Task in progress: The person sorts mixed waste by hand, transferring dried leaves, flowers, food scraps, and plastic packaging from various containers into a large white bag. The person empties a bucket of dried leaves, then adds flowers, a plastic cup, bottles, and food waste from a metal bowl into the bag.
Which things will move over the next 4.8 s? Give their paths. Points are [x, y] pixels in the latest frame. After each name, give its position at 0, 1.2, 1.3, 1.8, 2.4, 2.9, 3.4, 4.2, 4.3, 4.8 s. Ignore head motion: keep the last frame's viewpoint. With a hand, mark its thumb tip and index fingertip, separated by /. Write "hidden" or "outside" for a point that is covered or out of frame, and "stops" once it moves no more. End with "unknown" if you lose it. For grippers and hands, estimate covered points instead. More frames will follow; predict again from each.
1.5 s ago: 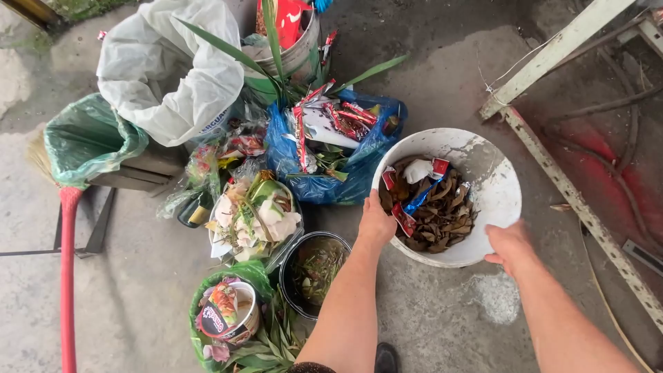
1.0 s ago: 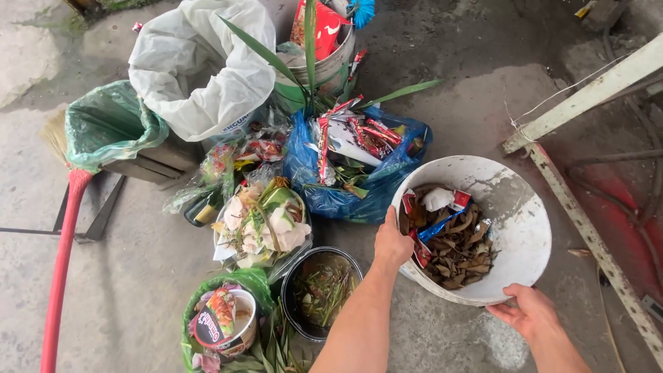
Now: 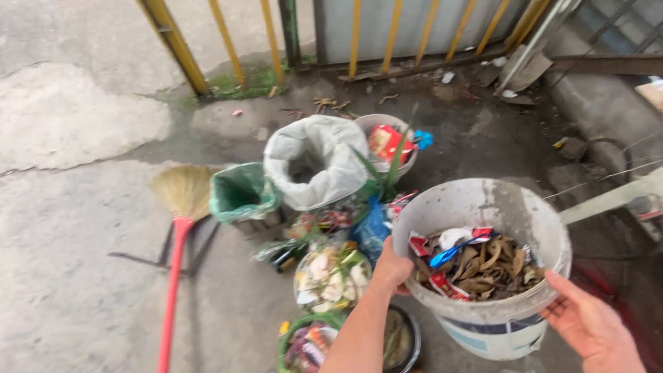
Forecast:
white and blue paint bucket: [482, 264] [358, 163] [357, 153] [365, 154] [379, 159] [351, 63] [319, 67] [322, 82] [322, 86] [318, 99]
pile of dried brown leaves: [482, 269] hidden hidden [305, 132] [312, 146] [307, 88] [308, 105] [314, 130] [313, 127] [307, 140]
left hand: [405, 262]/[391, 236] [298, 188]/[298, 189] [297, 186]/[307, 190] [304, 189]/[313, 196] [303, 191]/[306, 192] [310, 138]/[298, 138] [292, 107]/[298, 80] [286, 97]/[293, 83] [286, 97]/[293, 83] [283, 96]/[286, 88]
right hand: [549, 277]/[541, 271] [329, 116]/[342, 129] [325, 112]/[343, 120] [307, 108]/[324, 119] [327, 111]/[356, 127] [315, 90]/[333, 83] [316, 90]/[316, 74] [316, 116]/[336, 121] [318, 125]/[333, 113] [312, 157]/[316, 144]

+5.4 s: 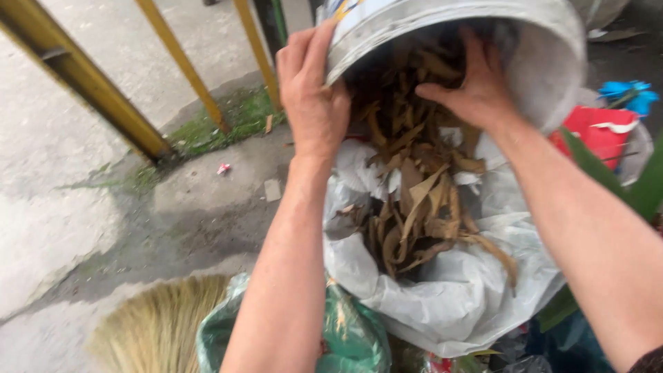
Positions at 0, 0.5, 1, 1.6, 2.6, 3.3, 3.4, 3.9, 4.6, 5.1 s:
white and blue paint bucket: [456, 57] [448, 43] [449, 40] [421, 18] [431, 55] [419, 47] [422, 38] [427, 19] [425, 20] [431, 62]
pile of dried brown leaves: [414, 171] [407, 193] [415, 167] [421, 225] [421, 225] [442, 202] [439, 200] [436, 180] [419, 218] [426, 232]
left hand: [324, 71]/[328, 17] [332, 87]/[341, 45] [326, 90]/[334, 41] [321, 89]/[324, 46] [338, 91]/[348, 71] [340, 68]/[345, 53] [340, 62]/[345, 48] [343, 33]/[350, 23] [349, 45]/[352, 32] [360, 79]/[352, 53]
right hand: [419, 89]/[465, 26] [359, 134]/[373, 100] [408, 228]/[377, 172] [544, 22]/[533, 18] [531, 104]/[528, 73] [377, 213]/[395, 161] [385, 218]/[402, 173] [420, 241]/[421, 225] [376, 133]/[401, 80] [378, 208]/[383, 191]

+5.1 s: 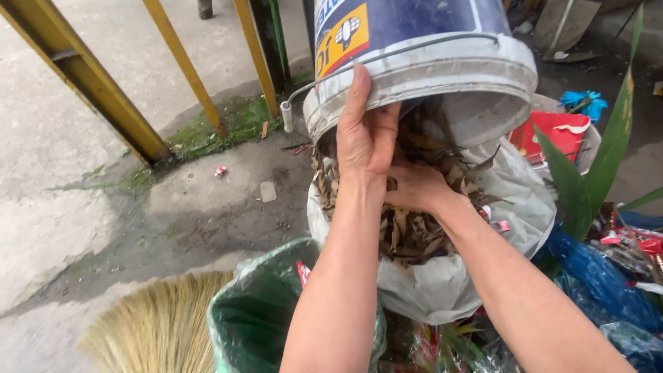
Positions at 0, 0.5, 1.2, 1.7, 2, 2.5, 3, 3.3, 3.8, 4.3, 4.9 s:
white and blue paint bucket: [416, 62] [414, 21] [424, 22] [412, 13] [418, 15] [395, 31] outside outside outside outside outside
left hand: [361, 73]/[352, 56] [354, 45]/[357, 30] [346, 52]/[348, 46] [374, 99]/[361, 74] [363, 97]/[367, 78] [340, 90]/[348, 71] [342, 78]/[349, 63] outside outside outside outside
right hand: [372, 192]/[375, 181] [380, 229]/[388, 225] [421, 111]/[425, 88] [544, 85]/[494, 67] [540, 95]/[509, 75] [518, 73]/[486, 54] [557, 45]/[516, 33] outside outside outside outside

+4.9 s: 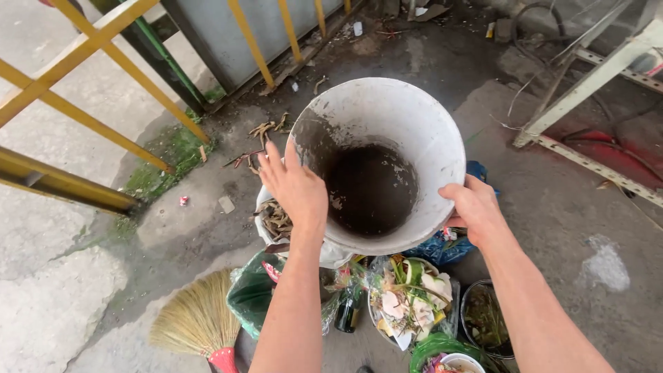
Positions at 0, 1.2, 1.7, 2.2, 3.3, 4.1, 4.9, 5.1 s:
white and blue paint bucket: [375, 166] [589, 236] [533, 249] [525, 250] [533, 259] stops
large white bag: [295, 233] [295, 233] [295, 233] [295, 233] [295, 233] [295, 233] [317, 210] [315, 209]
left hand: [303, 172]/[289, 143] [561, 245]/[552, 225] [523, 251]/[513, 232] [514, 251]/[504, 236] [442, 270]/[420, 260] [282, 269]/[280, 266] [274, 250]/[274, 251] [273, 247]/[274, 250]
right hand: [442, 187]/[455, 178] outside [628, 262]/[621, 252] [622, 254]/[626, 244] [539, 244]/[549, 225] [355, 233]/[379, 233] [344, 221]/[362, 216] [347, 223]/[356, 212]

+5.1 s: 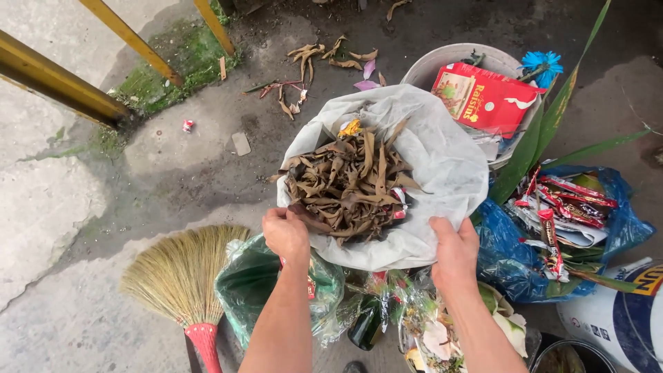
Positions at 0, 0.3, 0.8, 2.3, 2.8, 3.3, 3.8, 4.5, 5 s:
large white bag: [381, 178] [380, 179] [382, 183] [383, 190] [385, 199] [378, 199] [373, 185] [338, 177] [338, 177]
left hand: [289, 213]/[290, 216] [284, 214]/[286, 218] [262, 208]/[267, 219] [259, 155]/[255, 165] [195, 150]/[203, 158] [217, 153]/[222, 159] [259, 171]/[233, 158] outside outside
right hand: [424, 214]/[440, 199] [434, 193]/[438, 192] [493, 200]/[481, 199] [493, 119]/[482, 129] [579, 114]/[574, 119] [551, 128]/[546, 143] [545, 138]/[545, 129] outside outside

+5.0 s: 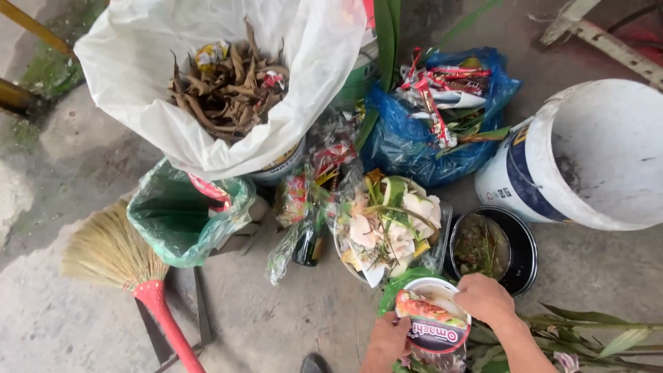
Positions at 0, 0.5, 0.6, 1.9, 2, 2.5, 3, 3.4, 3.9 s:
instant noodle cup: [433, 314] [333, 288] [329, 284] [332, 288] [330, 287] [171, 218] [212, 201] [217, 205] [199, 216]
crumpled clear plastic wrapper: [440, 361] [440, 361] [440, 361] [438, 312] [425, 299] [220, 217] [193, 204] [202, 204] [211, 205]
left hand: [405, 316]/[404, 325] [311, 306]/[314, 301] [310, 304]/[313, 299] [313, 304]/[310, 300] [311, 303]/[306, 298] [159, 248]/[153, 235] [216, 224]/[210, 205] [234, 222]/[231, 225] [255, 228]/[246, 207]
right hand: [466, 298]/[462, 304] [401, 281]/[407, 289] [417, 292]/[418, 301] [453, 288]/[442, 280] [433, 280]/[432, 268] [249, 199]/[240, 187] [201, 210]/[216, 190] [219, 208]/[216, 200] [337, 234]/[336, 227]

